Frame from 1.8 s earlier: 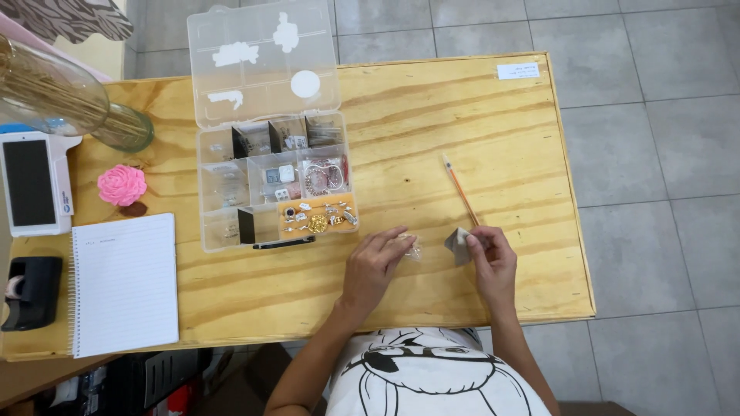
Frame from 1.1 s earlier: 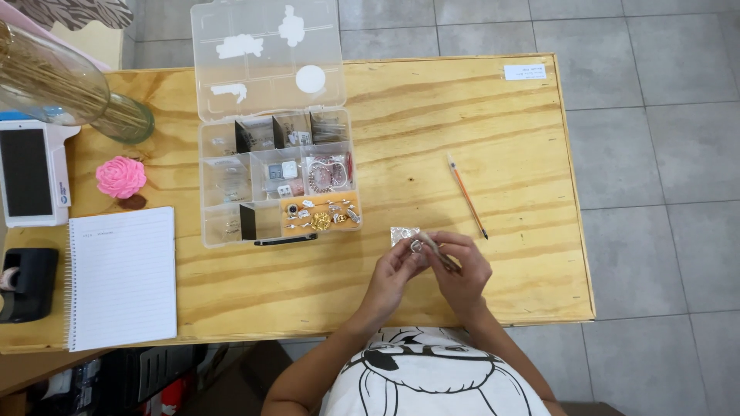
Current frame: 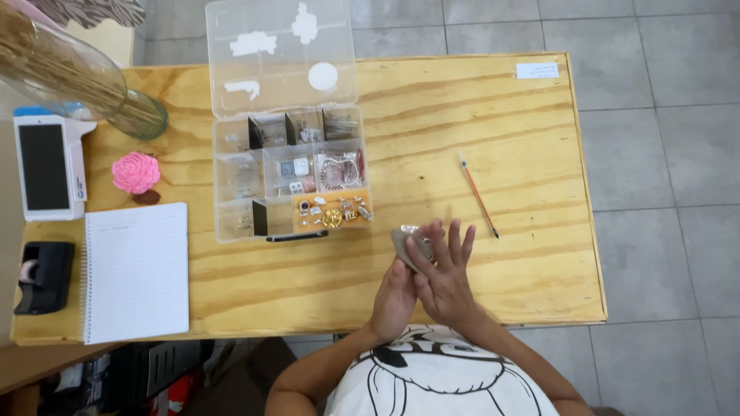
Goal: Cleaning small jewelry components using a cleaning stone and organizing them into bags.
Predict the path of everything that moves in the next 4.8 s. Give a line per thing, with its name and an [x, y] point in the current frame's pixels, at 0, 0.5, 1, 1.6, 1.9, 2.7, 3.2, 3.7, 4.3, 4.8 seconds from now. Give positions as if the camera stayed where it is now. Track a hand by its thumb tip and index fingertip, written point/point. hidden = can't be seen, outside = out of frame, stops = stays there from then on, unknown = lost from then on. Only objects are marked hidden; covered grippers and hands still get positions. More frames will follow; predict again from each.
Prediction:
gray polishing cloth: [406, 247] [419, 236] [472, 210] [410, 227] [405, 231] [430, 238] [432, 248] [436, 258] stops
small bag of silver earrings: [424, 252] [418, 251] [421, 240] hidden hidden hidden hidden [425, 266] [409, 171] [411, 173]
left hand: [399, 260]/[430, 231] [417, 255]/[404, 228] [403, 238]/[405, 231] [382, 251]/[408, 211] [383, 255]/[411, 212] [434, 268]/[447, 254] [428, 273]/[426, 270] [413, 264]/[411, 255] [413, 275]/[410, 274] [412, 251]/[411, 226]
right hand: [417, 275]/[408, 241] [431, 258]/[419, 221] [481, 232]/[475, 212] [408, 277]/[405, 234] [404, 282]/[400, 242] [440, 270]/[436, 266] [431, 277]/[435, 272] [437, 257]/[433, 255] [421, 168]/[417, 156] [417, 243]/[415, 230]

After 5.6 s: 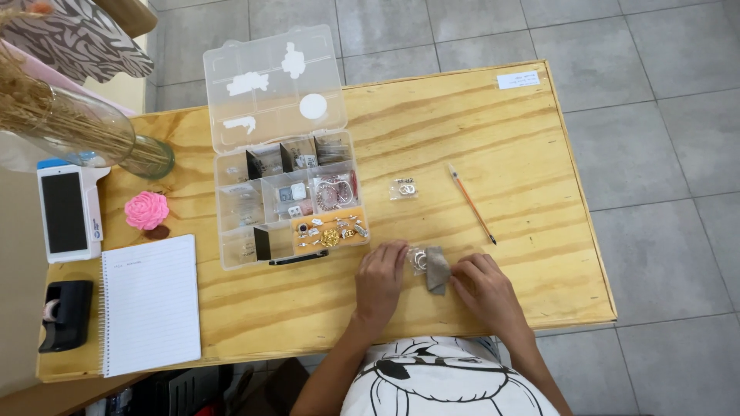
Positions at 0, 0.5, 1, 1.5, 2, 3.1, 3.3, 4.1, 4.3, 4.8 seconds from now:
gray polishing cloth: [437, 269] [450, 266] [392, 255] [385, 261] [416, 256] [402, 257] [431, 228] [438, 250] stops
small bag of silver earrings: [413, 257] [396, 253] hidden hidden hidden hidden [430, 261] [439, 285] [436, 286] [438, 279]
left hand: [408, 250]/[407, 248] [396, 251]/[386, 254] [382, 265]/[404, 235] [366, 277]/[391, 227] [422, 261]/[413, 231] [389, 257]/[418, 231] [421, 259]/[432, 238] [435, 282]/[434, 276] [432, 280]/[432, 277] [434, 282]/[426, 277]
right hand: [451, 280]/[451, 275] [465, 263]/[461, 260] [396, 293]/[397, 255] [391, 294]/[386, 269] [422, 263]/[415, 252] [412, 281]/[395, 269] [455, 240]/[440, 230] [448, 286]/[439, 286] [449, 284]/[440, 288] [450, 280]/[443, 277]

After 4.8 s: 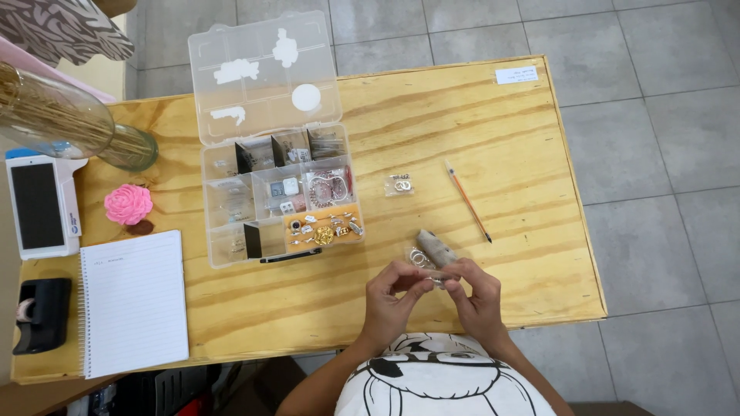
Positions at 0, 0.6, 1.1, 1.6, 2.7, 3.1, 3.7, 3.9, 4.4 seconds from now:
gray polishing cloth: [435, 248] [435, 248] [435, 248] [435, 248] [460, 248] [449, 244] [427, 243] [424, 238] [415, 247]
small bag of silver earrings: [437, 280] [432, 282] [409, 188] [396, 191] stops
small bag of silver hoop earrings: [419, 258] [419, 258] [419, 258] [419, 258] [413, 261] [415, 255] [427, 239] [429, 247] [434, 267]
left hand: [432, 282]/[425, 278] [434, 284]/[430, 277] [385, 301]/[388, 288] [388, 292]/[390, 289] [414, 254]/[412, 251] [411, 257]/[410, 239] [393, 257]/[416, 230] [392, 259]/[416, 233] [428, 269]/[421, 259]
right hand: [448, 281]/[441, 277] [426, 287]/[430, 279] [420, 188]/[415, 178] [411, 193]/[397, 176] [479, 233]/[470, 223] [448, 246]/[452, 239] [427, 268]/[411, 253] [430, 266]/[414, 248] [466, 248]/[421, 242]

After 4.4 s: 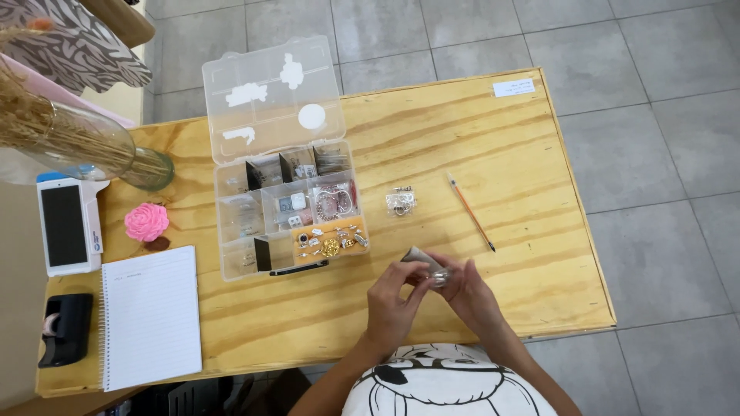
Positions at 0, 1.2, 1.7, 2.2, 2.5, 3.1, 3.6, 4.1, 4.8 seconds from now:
gray polishing cloth: [421, 259] [442, 275] [450, 273] stops
small bag of silver hoop earrings: [439, 277] [415, 272] [409, 207] [401, 216] [401, 216] [402, 213] [293, 250] [273, 259] [275, 250]
left hand: [433, 279]/[426, 269] [405, 274]/[406, 266] [386, 202]/[401, 196] unknown
right hand: [470, 259]/[426, 254] [424, 282]/[435, 270] [440, 271]/[451, 269] [440, 271]/[447, 254] [439, 242]/[435, 225] [409, 218]/[408, 192] [303, 253]/[288, 241] [283, 254]/[274, 252] [282, 252]/[284, 244]

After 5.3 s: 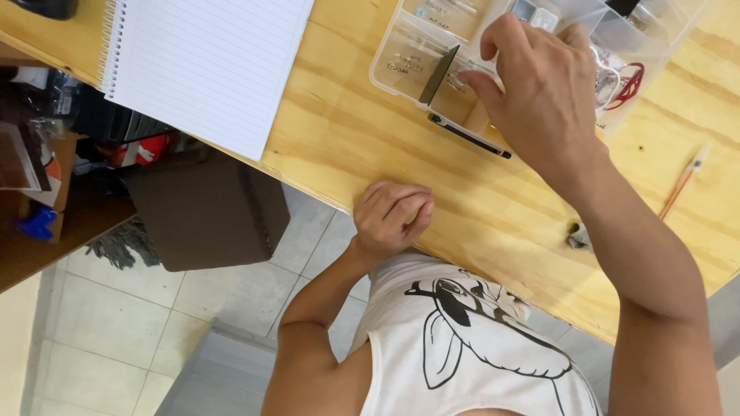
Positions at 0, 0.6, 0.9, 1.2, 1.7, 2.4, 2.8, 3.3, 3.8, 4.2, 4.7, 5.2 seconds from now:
gray polishing cloth: [577, 237] [577, 237] [577, 237] [577, 237] [571, 224] [639, 253] [640, 241] [652, 248] [652, 256] [557, 236] [638, 243] [662, 249]
bagged beaded bracelet: [577, 80] [577, 80] [584, 70] [590, 62] [603, 45] [628, 246] [637, 262] [650, 284] [644, 284] [607, 255] [609, 253] [612, 250]
left hand: [428, 198]/[428, 200] [494, 157]/[503, 156] [557, 83]/[579, 47] [585, 85]/[606, 57] [617, 32]/[618, 25] [613, 246]/[643, 225] [628, 269]/[674, 248] [606, 270]/[672, 261] [626, 276]/[676, 252] [619, 260]/[642, 240] [598, 242]/[648, 238] [610, 251]/[653, 238]
right hand: [463, 74]/[498, 55] [692, 215]/[700, 209] [617, 276]/[623, 268] [602, 271]/[613, 268] [583, 244]/[590, 240] [656, 275]/[687, 277] [596, 311]/[650, 260] [597, 320]/[649, 266] [605, 289]/[654, 288] [587, 257]/[590, 244] [581, 300]/[622, 256] [594, 315]/[638, 256]

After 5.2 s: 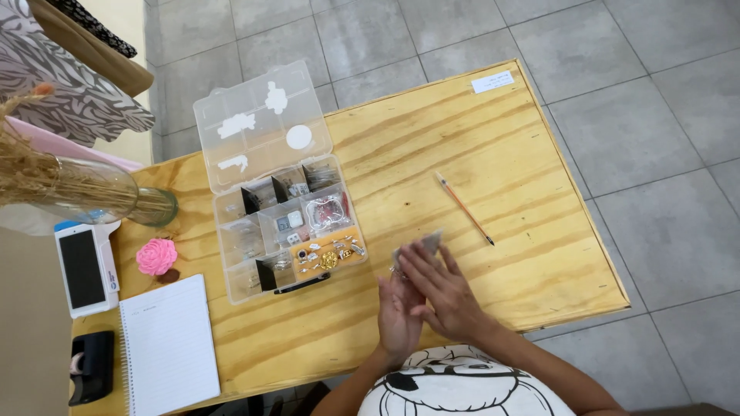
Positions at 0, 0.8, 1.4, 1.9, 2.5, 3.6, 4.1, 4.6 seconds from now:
gray polishing cloth: [422, 246] [408, 268] [408, 268] [408, 268] [408, 268] [397, 282] [428, 281] [490, 281]
bagged beaded bracelet: [397, 272] [412, 305] [376, 221] stops
bagged silver chain bracelet: [326, 210] [326, 210] [326, 210] [330, 217] [371, 292] [407, 275] [383, 263] [417, 273]
left hand: [380, 276]/[413, 246] [403, 293]/[406, 289] [378, 306]/[379, 305] [378, 312]/[384, 306] [332, 295]/[375, 264] [377, 273]/[420, 255] [381, 275]/[385, 249] [427, 286]/[398, 264]
right hand: [411, 316]/[400, 264] [419, 297]/[415, 291] [380, 201]/[378, 201] [338, 232]/[328, 205] [382, 279]/[348, 238] [401, 285]/[401, 289] [433, 274]/[437, 275] [500, 256]/[491, 254]

